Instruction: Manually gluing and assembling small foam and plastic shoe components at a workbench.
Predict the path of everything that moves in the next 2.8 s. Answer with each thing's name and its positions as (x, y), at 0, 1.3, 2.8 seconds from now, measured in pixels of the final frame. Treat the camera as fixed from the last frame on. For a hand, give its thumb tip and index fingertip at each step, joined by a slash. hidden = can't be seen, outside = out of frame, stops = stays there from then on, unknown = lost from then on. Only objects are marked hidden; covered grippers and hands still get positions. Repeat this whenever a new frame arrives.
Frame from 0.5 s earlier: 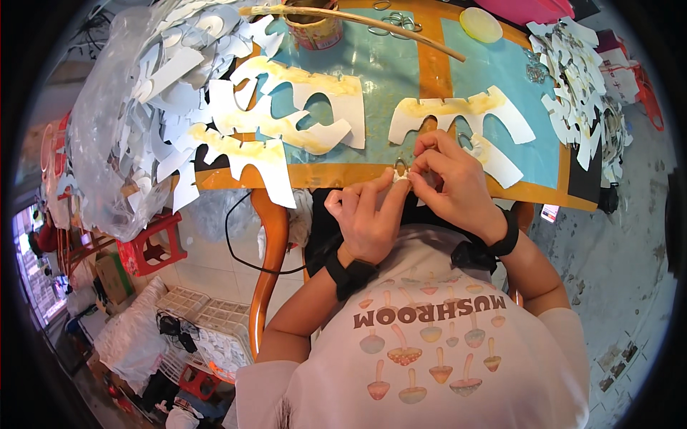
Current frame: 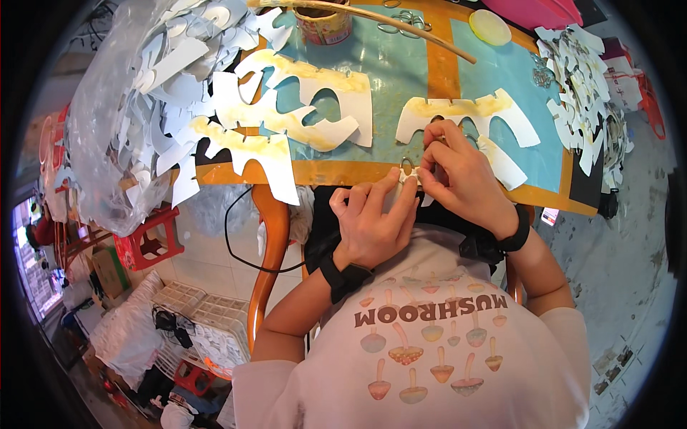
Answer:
left hand: (406, 202)/(410, 179) (395, 189)/(399, 174) (398, 177)/(401, 168)
right hand: (426, 174)/(436, 168) (423, 185)/(418, 165) (415, 182)/(417, 170)

